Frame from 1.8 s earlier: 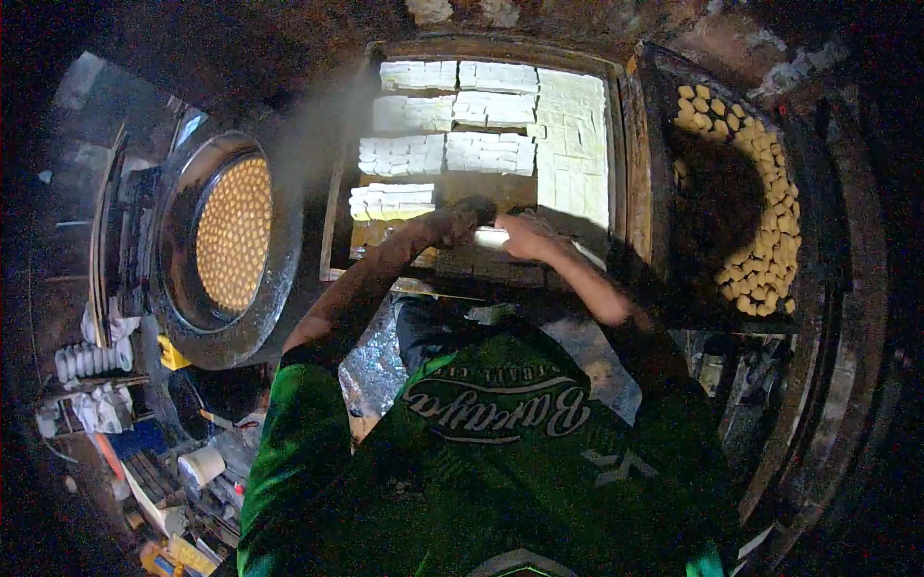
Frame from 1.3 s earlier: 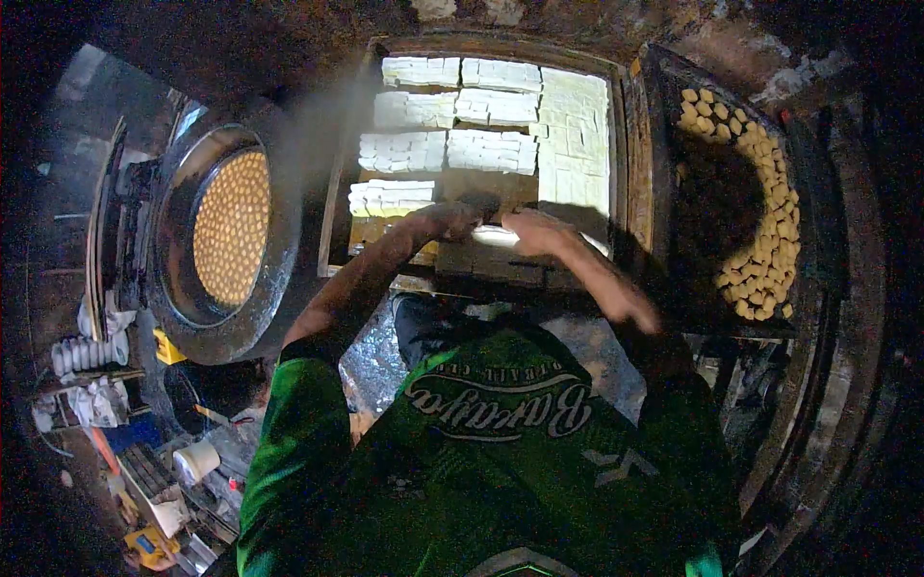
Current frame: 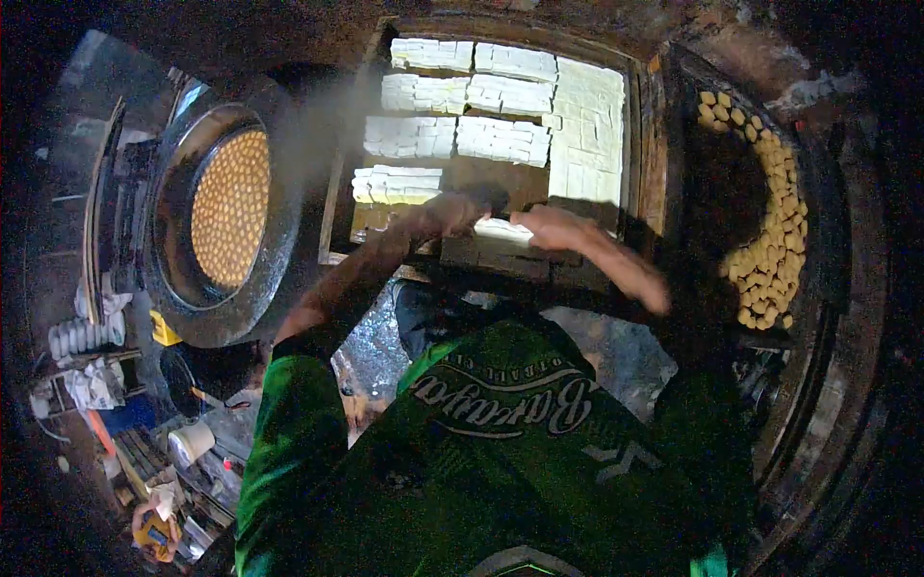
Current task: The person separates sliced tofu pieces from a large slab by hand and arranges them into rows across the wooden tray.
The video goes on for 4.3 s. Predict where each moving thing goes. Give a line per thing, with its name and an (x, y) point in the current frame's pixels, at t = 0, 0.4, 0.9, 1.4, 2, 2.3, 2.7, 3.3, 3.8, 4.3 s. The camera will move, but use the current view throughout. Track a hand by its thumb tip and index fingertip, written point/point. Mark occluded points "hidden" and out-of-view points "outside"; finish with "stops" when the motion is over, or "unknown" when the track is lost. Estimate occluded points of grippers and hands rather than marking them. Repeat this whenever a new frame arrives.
bunch of white tofu slices: (500, 229) (498, 241) (494, 244) (500, 252) (496, 250) (497, 248) (491, 248) (494, 250) stops
left hand: (478, 224)/(480, 223) (474, 242)/(481, 233) (462, 249)/(462, 228) (477, 250)/(486, 227) (482, 243)/(492, 220) (476, 247)/(492, 222) (478, 252)/(492, 225) (476, 258)/(490, 230) (477, 264)/(490, 234) (474, 264)/(480, 239)
right hand: (533, 244)/(518, 226) (534, 249)/(521, 239) (511, 259)/(498, 228) (531, 253)/(523, 242) (517, 265)/(514, 246) (514, 261)/(513, 243) (500, 265)/(503, 245) (494, 263)/(491, 239) (519, 270)/(510, 244) (521, 261)/(518, 249)

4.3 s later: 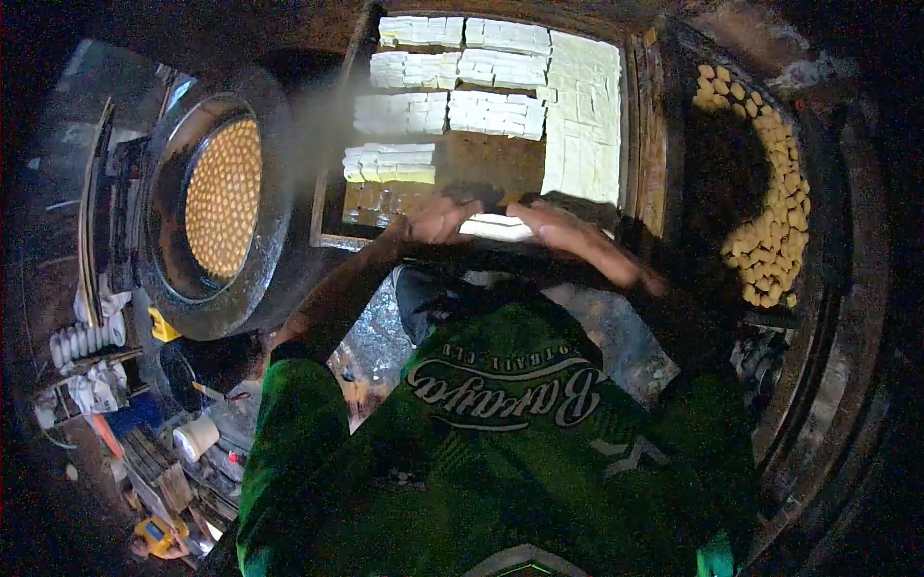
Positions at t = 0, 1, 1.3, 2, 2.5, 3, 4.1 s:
bunch of white tofu slices: (494, 226) (489, 198) (497, 198) stops
left hand: (470, 240)/(475, 214) (482, 214)/(476, 186) (503, 212)/(501, 180) (501, 205)/(492, 176) (495, 214)/(488, 189) (497, 206)/(489, 183) (508, 222)/(514, 190)
right hand: (518, 235)/(515, 223) (489, 212)/(490, 179) (515, 212)/(514, 179) (513, 215)/(515, 185) (533, 219)/(524, 175) (506, 211)/(503, 183) (529, 219)/(525, 194)

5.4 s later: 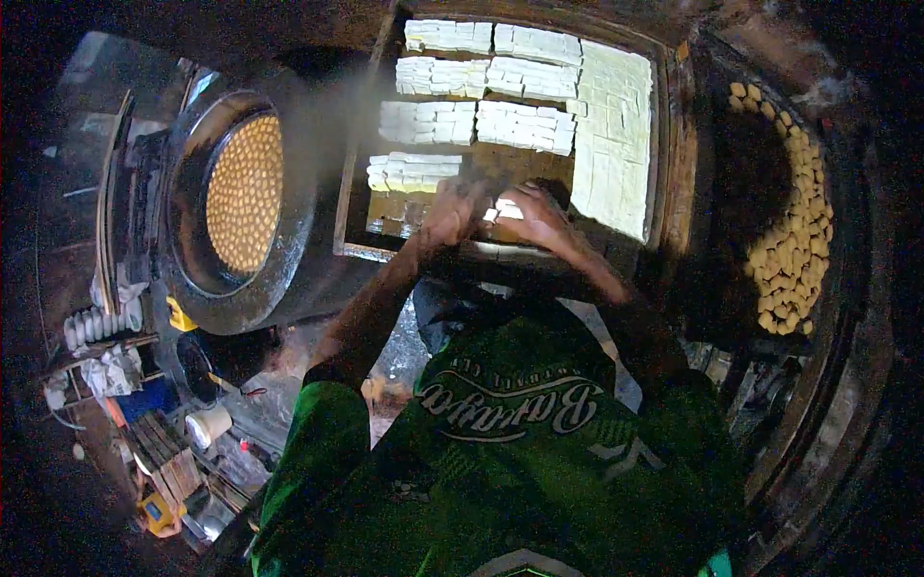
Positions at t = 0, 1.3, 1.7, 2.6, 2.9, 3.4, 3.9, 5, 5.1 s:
left hand: (483, 226)/(483, 187) (459, 219)/(465, 193) (458, 219)/(466, 195) (482, 252)/(493, 240) (490, 255)/(506, 240) (490, 262)/(507, 252) (492, 258)/(513, 251) (493, 262)/(507, 250) (498, 262)/(511, 250)
right hand: (494, 225)/(498, 198) (484, 230)/(486, 202) (486, 232)/(488, 204) (535, 260)/(536, 252) (543, 246)/(539, 259) (544, 273)/(538, 263) (533, 268)/(526, 249) (534, 267)/(523, 257) (533, 267)/(522, 257)

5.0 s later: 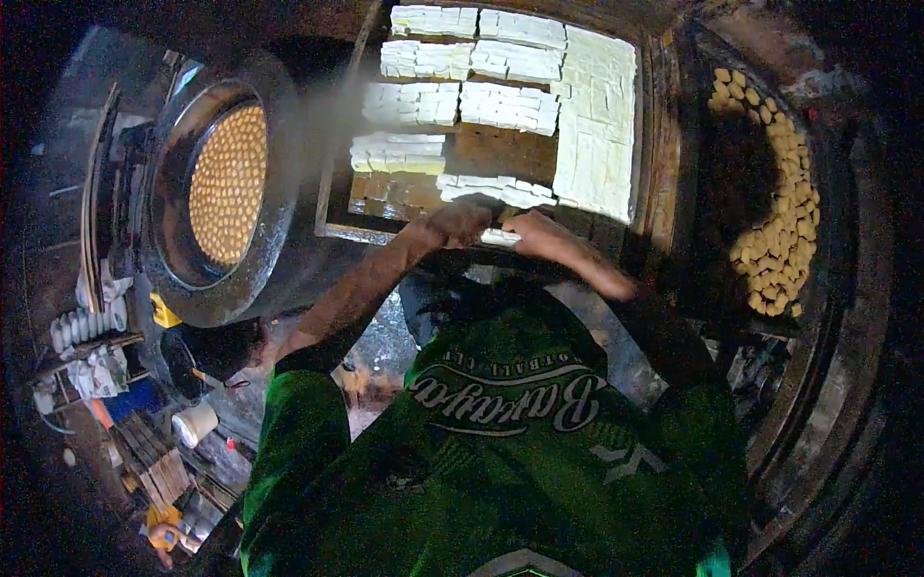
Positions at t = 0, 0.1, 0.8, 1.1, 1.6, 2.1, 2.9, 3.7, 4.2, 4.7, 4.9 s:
bunch of white tofu slices: (495, 189) (495, 189) (495, 189) (495, 189) (495, 189) (498, 203) (477, 195) (481, 199) (478, 198) (489, 198) (487, 200)
bunch of white tofu slices: (500, 237) (500, 236) (498, 230) (502, 215) (506, 176) (498, 187) (471, 179) (478, 183) (477, 184) (489, 186) (488, 187)
left hand: (477, 239)/(491, 227) (482, 237)/(495, 225) (485, 228)/(496, 213) (478, 216)/(478, 212) (503, 187)/(502, 162) (455, 161)/(487, 154) (450, 205)/(432, 162) (439, 207)/(438, 164) (451, 200)/(462, 174) (466, 195)/(476, 171) (462, 200)/(464, 180)
right hand: (518, 245)/(507, 236) (517, 245)/(506, 235) (516, 235)/(506, 216) (511, 223)/(508, 204) (514, 186)/(513, 172) (506, 217)/(505, 175) (467, 207)/(471, 161) (478, 214)/(478, 163) (474, 211)/(478, 169) (490, 214)/(497, 173) (489, 213)/(491, 169)

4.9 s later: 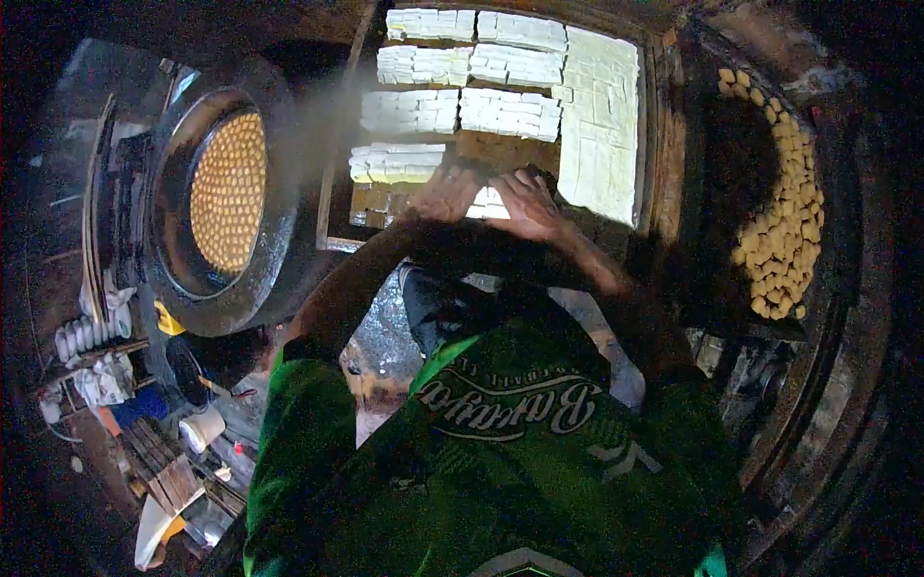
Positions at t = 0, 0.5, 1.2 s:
bunch of white tofu slices: (489, 212) (503, 210) (520, 213)
bunch of white tofu slices: (489, 196) (505, 197) (521, 197)
left hand: (463, 210)/(465, 189) (485, 199)/(500, 180) (504, 206)/(518, 185)
right hand: (491, 224)/(493, 179) (510, 218)/(515, 186) (543, 207)/(540, 175)

